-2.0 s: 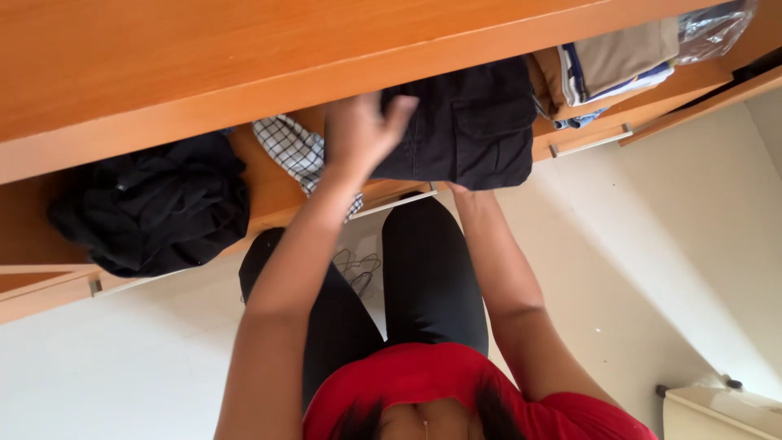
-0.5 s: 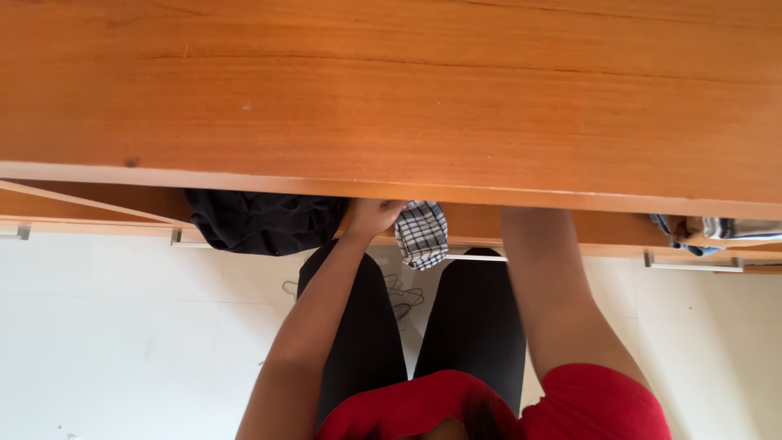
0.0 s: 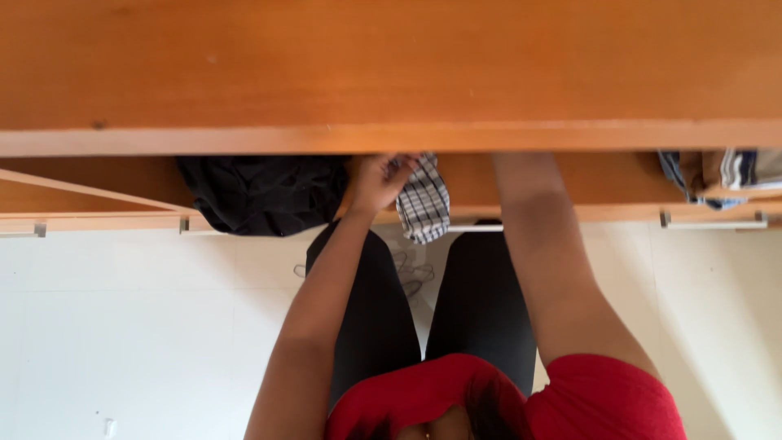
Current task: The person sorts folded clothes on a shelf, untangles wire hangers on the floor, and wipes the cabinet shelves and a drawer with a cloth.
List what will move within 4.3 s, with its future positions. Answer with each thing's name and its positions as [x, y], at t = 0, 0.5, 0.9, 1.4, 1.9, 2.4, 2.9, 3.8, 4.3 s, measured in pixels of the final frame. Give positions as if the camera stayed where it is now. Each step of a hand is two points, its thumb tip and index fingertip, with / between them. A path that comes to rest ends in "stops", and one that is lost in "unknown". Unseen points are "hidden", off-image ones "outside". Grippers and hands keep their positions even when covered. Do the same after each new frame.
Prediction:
checkered cloth: [423, 199] [435, 213] [558, 185] [517, 192] [484, 198] [486, 173] outside outside outside
stack of folded clothes: [721, 175] [721, 175] [721, 175] [721, 175] [721, 175] [721, 175] [721, 175] [775, 136] outside
left hand: [411, 167]/[415, 157] [416, 103]/[419, 88] [426, 80]/[429, 64] [427, 84]/[426, 64] [432, 82]/[427, 58] [406, 137]/[411, 114] [402, 137]/[407, 130] [673, 151]/[661, 166] [708, 125]/[677, 142]
right hand: [493, 32]/[489, 18] [424, 178]/[423, 144] [550, 188]/[546, 181] [552, 206]/[548, 192] [600, 154]/[600, 133] [472, 186]/[466, 155] [560, 175]/[571, 141] outside outside

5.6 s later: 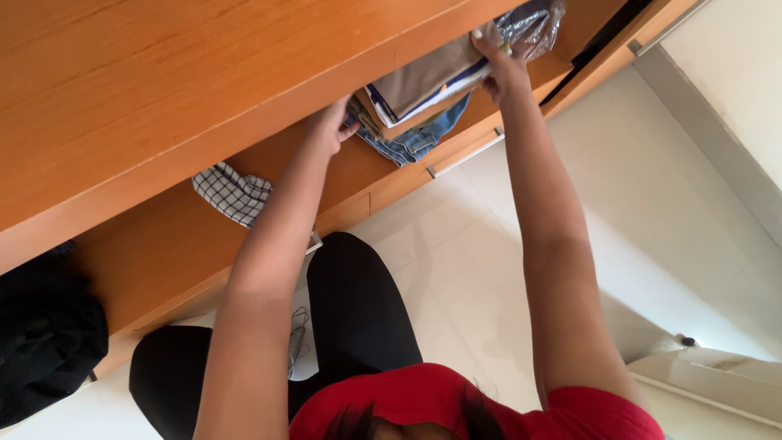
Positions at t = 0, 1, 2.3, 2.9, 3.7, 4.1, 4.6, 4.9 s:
stack of folded clothes: [418, 92] [416, 94] [343, 128] [364, 145] hidden hidden [191, 149] [196, 163]
left hand: [353, 80]/[340, 88] [344, 38]/[329, 51] [270, 94]/[286, 106] [252, 114]/[265, 115] outside outside outside outside
right hand: [475, 39]/[506, 40] [472, 12]/[477, 10] [422, 82]/[416, 93] [388, 45]/[362, 55] [188, 39]/[185, 49] [200, 58]/[203, 66] [197, 29]/[221, 33] [186, 42]/[211, 45]

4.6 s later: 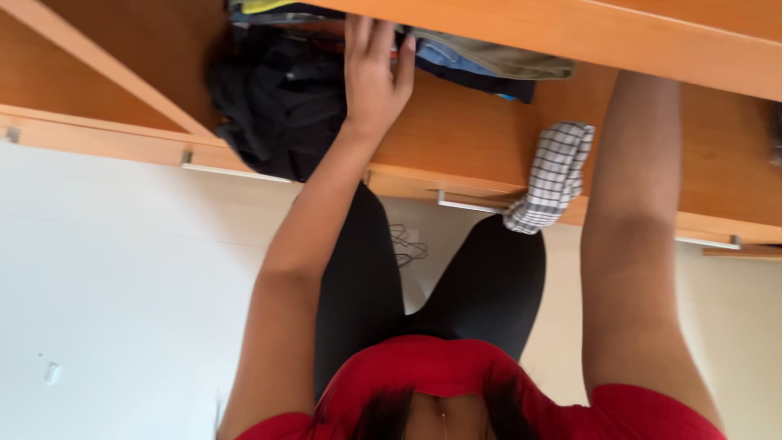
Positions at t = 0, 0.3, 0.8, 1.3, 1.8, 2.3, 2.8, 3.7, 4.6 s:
checkered cloth: [552, 177] [552, 177] [552, 177] [552, 177] [446, 147] [427, 145] [454, 154] [475, 252] hidden
stack of folded clothes: [489, 56] [475, 70] [475, 65] [473, 59] [472, 50] stops
crumpled black garment: [279, 108] [279, 108] [279, 108] [279, 108] [295, 110] [308, 116] [307, 114] [573, 153] hidden
left hand: [405, 33]/[394, 1] [328, 22]/outside [298, 25]/[299, 4] [347, 128]/[315, 49] [292, 107]/[273, 81] [291, 118]/[279, 89] [312, 126]/[262, 72] [536, 182]/[525, 123] [492, 144]/[498, 129]
right hand: outside outside [593, 12]/[590, 22] [556, 143]/[577, 115] [461, 134]/[456, 115] [398, 107]/[400, 76] [438, 123]/[435, 90] [505, 203]/[542, 174] [584, 74]/[593, 65]

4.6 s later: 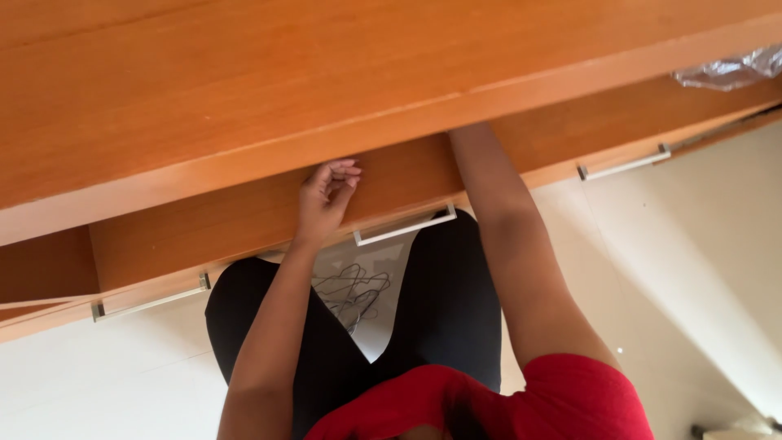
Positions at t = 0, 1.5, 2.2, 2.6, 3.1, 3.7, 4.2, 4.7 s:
checkered cloth: hidden hidden [477, 149] outside [614, 116] [541, 114] [451, 21] [409, 15]
crumpled black garment: hidden hidden hidden hidden hidden [613, 80] [613, 80] [562, 61]
dark garment in clear plastic bag: [731, 71] [731, 71] [731, 71] outside [690, 68] [541, 22] [542, 26] [550, 24]
left hand: [354, 179]/[353, 164] [383, 150]/[379, 138] [453, 155]/[462, 104] outside [572, 114]/[617, 67] [504, 120]/[541, 79] [432, 20]/[381, 5] outside
right hand: [423, 68]/[430, 55] [536, 116]/[540, 106] [495, 133]/[495, 111] outside [711, 21]/[725, 18] outside outside outside

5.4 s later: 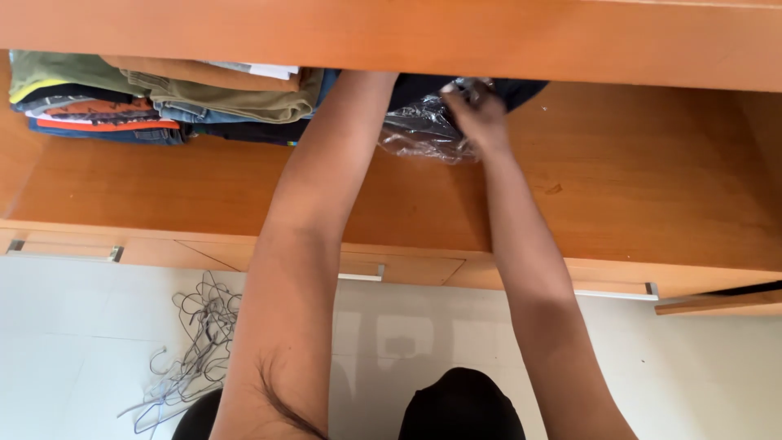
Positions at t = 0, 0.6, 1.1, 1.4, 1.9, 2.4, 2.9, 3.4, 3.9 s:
checkered cloth: [371, 98] [357, 125] [328, 160] [315, 169] [333, 168] [498, 148] hidden hidden hidden
left hand: outside/[395, 7] [330, 65]/[350, 71] [311, 156]/[329, 147] [299, 166]/[317, 153] [319, 171]/[335, 155] [421, 180]/[425, 154] [406, 188]/[406, 176] [397, 202]/[397, 192] [420, 186]/[419, 176]
right hand: [446, 87]/[465, 79] [501, 3]/[511, 4] [483, 11]/[498, 3] [478, 61]/[496, 50] [436, 123]/[454, 98] [516, 138]/[513, 114] [534, 169]/[545, 151] [608, 152]/[622, 136] [569, 143]/[582, 125]

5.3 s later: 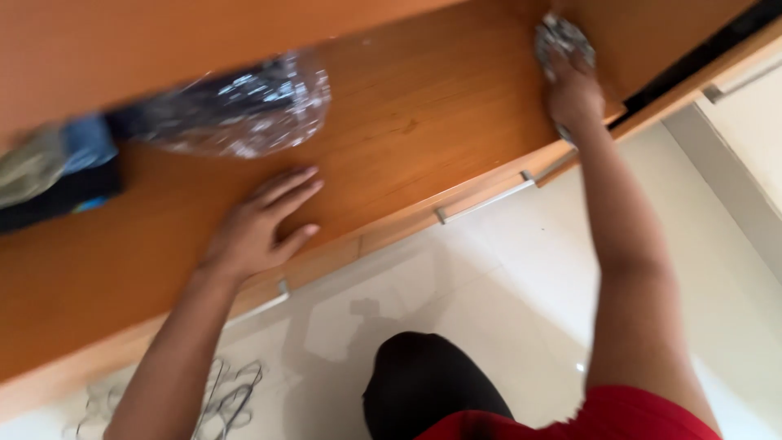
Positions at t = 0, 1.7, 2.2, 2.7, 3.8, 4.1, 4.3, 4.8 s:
checkered cloth: [563, 55] outside outside outside outside stops
right hand: [558, 86]/[552, 50] [47, 344]/outside [35, 376]/outside [228, 426]/outside outside outside outside outside

